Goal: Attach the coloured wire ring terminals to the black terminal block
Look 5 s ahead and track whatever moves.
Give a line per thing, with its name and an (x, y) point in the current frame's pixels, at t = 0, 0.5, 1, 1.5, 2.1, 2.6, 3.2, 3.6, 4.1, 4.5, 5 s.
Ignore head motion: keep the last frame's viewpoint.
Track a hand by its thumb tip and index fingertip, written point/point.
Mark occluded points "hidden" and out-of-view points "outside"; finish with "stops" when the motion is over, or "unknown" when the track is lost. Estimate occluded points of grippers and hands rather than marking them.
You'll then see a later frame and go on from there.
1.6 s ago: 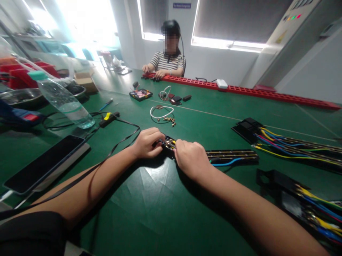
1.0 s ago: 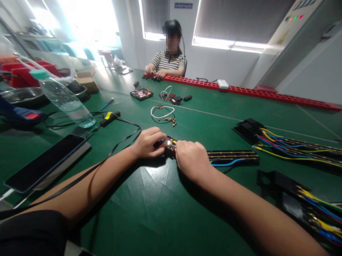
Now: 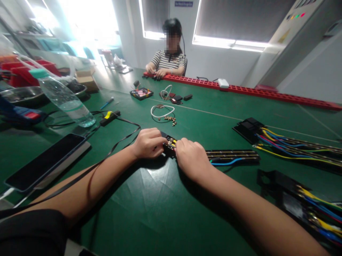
left hand: (163, 144)/(167, 144) (163, 145)/(166, 146) (164, 147)/(165, 147) (167, 148)/(165, 148) (166, 147)/(165, 148) (166, 147)/(164, 149) (166, 148)/(165, 148) (167, 148)/(164, 149) (167, 148)/(167, 148) (168, 147)/(169, 145) (169, 150)/(174, 139)

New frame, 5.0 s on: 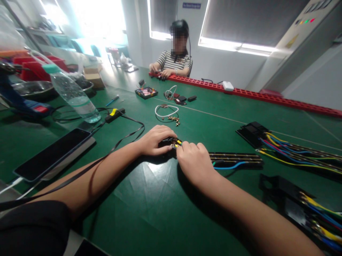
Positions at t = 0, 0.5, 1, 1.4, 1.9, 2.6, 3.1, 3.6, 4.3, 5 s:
left hand: (172, 149)/(178, 139) (171, 147)/(175, 141) (170, 147)/(175, 142) (170, 147)/(173, 142) (170, 146)/(174, 141) (167, 148)/(171, 145) stops

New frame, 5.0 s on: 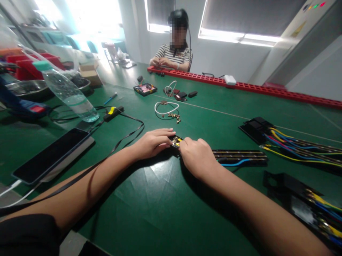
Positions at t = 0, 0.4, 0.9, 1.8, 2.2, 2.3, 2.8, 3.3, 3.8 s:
black terminal block assembly with coloured wires: (218, 156) (219, 156) (219, 156) (222, 156) (223, 153) (224, 154) (224, 154) (226, 155) (210, 156)
right hand: (184, 147)/(183, 151) (185, 147)/(184, 150) (186, 149)/(185, 153) (183, 148)/(186, 149) (186, 146)/(187, 150) (186, 146)/(186, 149) (186, 145)/(187, 148) (187, 142)/(189, 144) (152, 234)/(157, 233)

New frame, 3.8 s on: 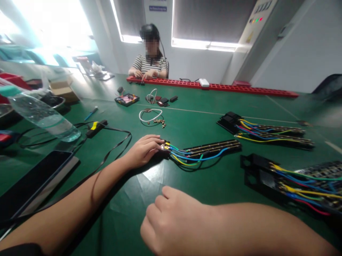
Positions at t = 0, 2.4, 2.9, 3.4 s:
black and orange cordless drill: hidden hidden (306, 162) (223, 153)

